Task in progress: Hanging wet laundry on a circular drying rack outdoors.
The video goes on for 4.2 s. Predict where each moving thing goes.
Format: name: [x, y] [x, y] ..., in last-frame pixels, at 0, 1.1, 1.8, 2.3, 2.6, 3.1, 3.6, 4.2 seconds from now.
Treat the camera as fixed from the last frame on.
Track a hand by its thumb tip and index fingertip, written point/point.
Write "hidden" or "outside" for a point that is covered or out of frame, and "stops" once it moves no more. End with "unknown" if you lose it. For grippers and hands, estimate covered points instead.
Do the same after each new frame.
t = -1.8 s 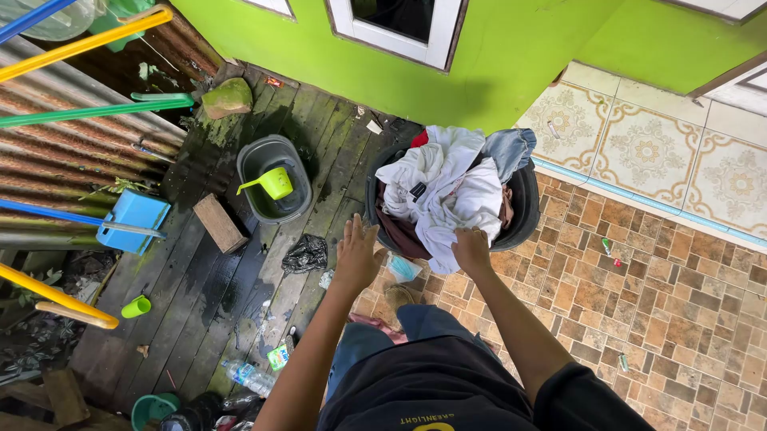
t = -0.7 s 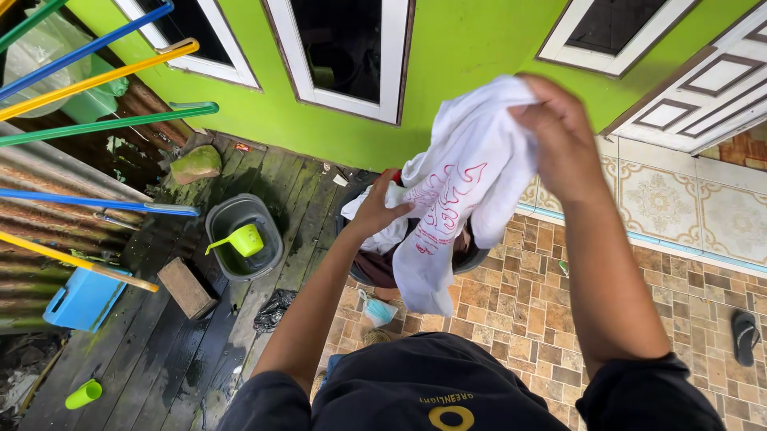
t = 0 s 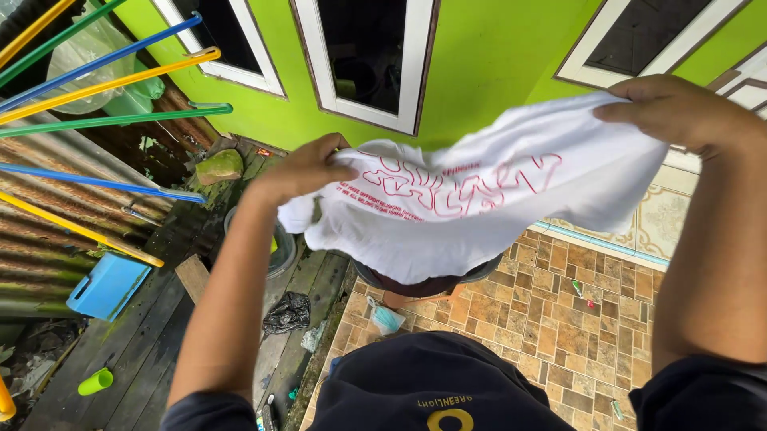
white T-shirt with red print: [461, 192] [409, 180] [416, 236] [414, 230] [399, 227] [409, 203] [430, 204] [406, 166]
left hand: [357, 176]/[352, 159] [260, 135]/[255, 93] [299, 156]/[304, 148] [274, 179]/[283, 183] [263, 175]/[264, 163] [260, 165]/[257, 156] [281, 157]/[271, 149] [234, 94]/[209, 69]
right hand: [604, 107]/[606, 101] [596, 149]/[576, 136] [502, 191]/[483, 194] [558, 198]/[525, 187] [549, 149]/[536, 134] [554, 132]/[541, 123] [602, 121]/[590, 117] [595, 99]/[581, 100]

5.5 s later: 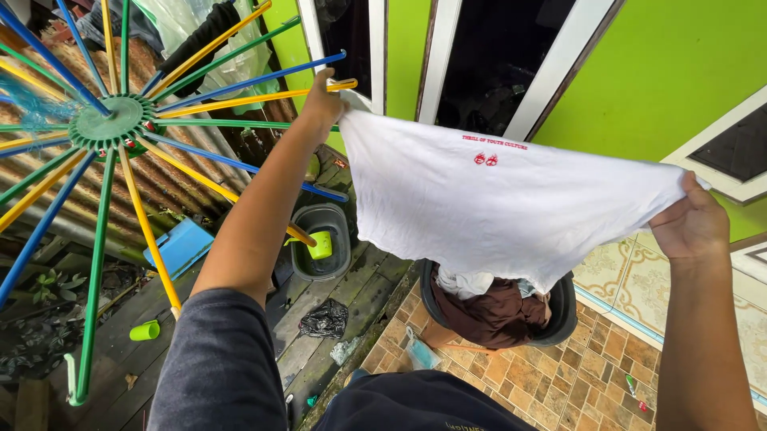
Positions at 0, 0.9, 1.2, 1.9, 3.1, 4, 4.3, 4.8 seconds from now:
white T-shirt with red print: [491, 198] [458, 193] [427, 190] [368, 178] [342, 187] [300, 195] [321, 192] [299, 182]
circular drying rack with coloured arms: [110, 121] [110, 121] [110, 121] [130, 107] [120, 128] [120, 128] [142, 114] [149, 107]
left hand: [347, 107]/[332, 69] [298, 120]/[287, 103] [267, 118]/[257, 108] [195, 104]/[199, 97] [287, 120]/[281, 115] [352, 166]/[355, 150] [324, 150]/[329, 147] [362, 158]/[362, 148]
right hand: [693, 172]/[668, 168] [627, 160]/[613, 149] [585, 148]/[568, 144] [490, 116]/[472, 124] [445, 161]/[428, 143] [380, 173]/[376, 160] [387, 163]/[385, 154] [391, 156]/[388, 146]

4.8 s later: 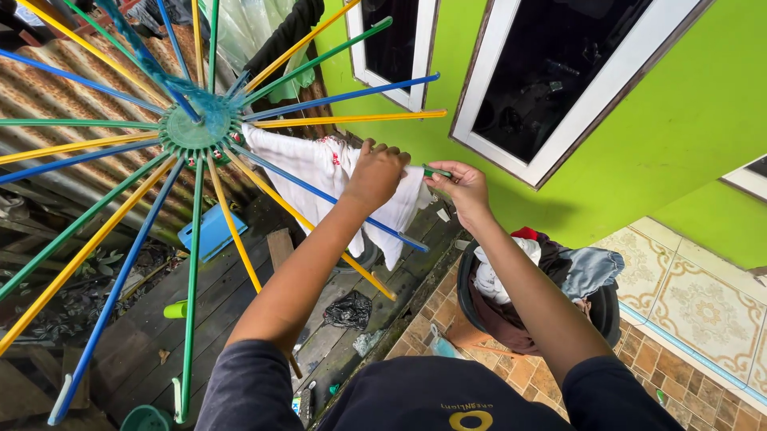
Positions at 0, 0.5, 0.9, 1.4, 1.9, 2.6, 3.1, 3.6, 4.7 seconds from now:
white T-shirt with red print: [330, 186] [353, 187] [364, 186] [355, 181] [324, 181] [258, 169] stops
black shorts with white pockets: hidden hidden hidden hidden hidden [564, 277] [564, 277] [564, 277] [605, 276]
circular drying rack with coloured arms: [198, 123] [206, 115] [196, 120] [194, 120] [176, 115] [380, 151] stops
left hand: [404, 176]/[404, 166] [287, 154]/[308, 134] [277, 137]/[278, 138] [263, 138]/[267, 127] [265, 132]/[247, 121] [534, 272]/[534, 237] [516, 311]/[518, 286] [513, 327]/[513, 298] [542, 326]/[539, 290]
right hand: [434, 176]/[431, 164] [423, 175]/[432, 165] [441, 169]/[447, 159] [442, 163]/[447, 155] [497, 203]/[496, 194] [591, 320]/[589, 316] [567, 311]/[565, 308] [555, 290]/[588, 291] [612, 295]/[612, 301]

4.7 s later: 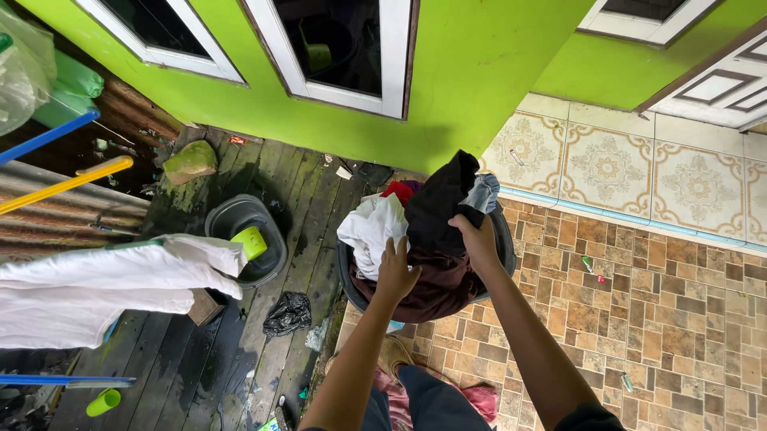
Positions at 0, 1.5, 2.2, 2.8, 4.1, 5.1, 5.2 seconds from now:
black shorts with white pockets: [441, 204] [353, 215] [332, 190] [352, 242] [320, 263] [406, 243] [392, 248]
left hand: [419, 270]/[403, 237] [333, 193]/[312, 176] [255, 190]/[281, 177] [287, 207]/[296, 205] [314, 256]/[274, 225] [438, 271]/[422, 260] [385, 226]/[369, 225]
right hand: [454, 219]/[457, 225] [381, 227]/[375, 199] [415, 144]/[396, 152] [409, 183]/[396, 189] [330, 219]/[308, 201] [350, 167]/[333, 174] [396, 194]/[335, 181]

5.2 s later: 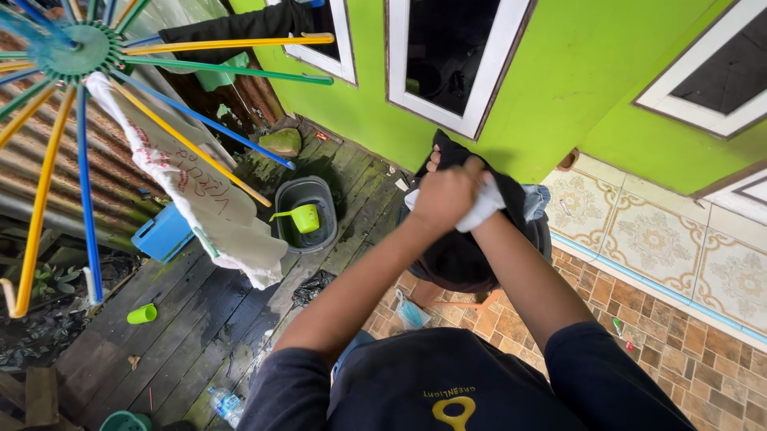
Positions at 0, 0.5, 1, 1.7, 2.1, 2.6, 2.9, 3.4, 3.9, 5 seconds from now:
black shorts with white pockets: [473, 210] [422, 176] [435, 171] [412, 176] [407, 188] [431, 182] [435, 186] [404, 181] [469, 185] [429, 177]
left hand: [484, 176]/[469, 176] [384, 118]/[378, 123] [399, 109]/[386, 121] [407, 115]/[390, 130] [421, 130]/[404, 141] [415, 157]/[389, 148] [400, 162]/[401, 166] [465, 183]/[467, 172] [503, 207]/[504, 201] [359, 121]/[357, 139]
right hand: [490, 168]/[441, 148] [470, 160]/[453, 146] [516, 170]/[505, 163] [450, 180]/[456, 178] [425, 183]/[443, 145] [453, 146]/[457, 146] [464, 148]/[470, 151] [429, 209]/[423, 199] [472, 181]/[462, 173] [488, 179]/[485, 163]

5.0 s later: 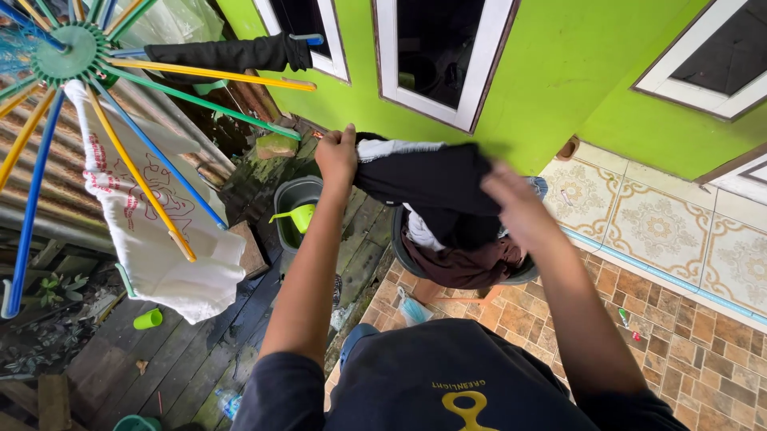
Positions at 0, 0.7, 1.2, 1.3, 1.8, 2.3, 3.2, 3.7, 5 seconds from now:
black shorts with white pockets: [429, 180] [413, 197] [434, 186] [427, 194] [430, 107] [437, 221] [413, 202] [360, 197] [235, 148]
left hand: [355, 125]/[354, 143] [424, 141]/[418, 149] [410, 200]/[407, 157] [413, 186]/[408, 165] [392, 136]/[390, 126] [416, 175]/[403, 170] [362, 139]/[352, 143] [287, 141]/[286, 152] [169, 91]/[159, 89]
right hand: [489, 181]/[486, 164] [433, 167]/[430, 125] [483, 118]/[480, 111] [486, 128]/[473, 129] [487, 104]/[465, 91] [458, 138]/[454, 130] [489, 198]/[484, 187] [455, 184]/[452, 170] [309, 169]/[310, 154]

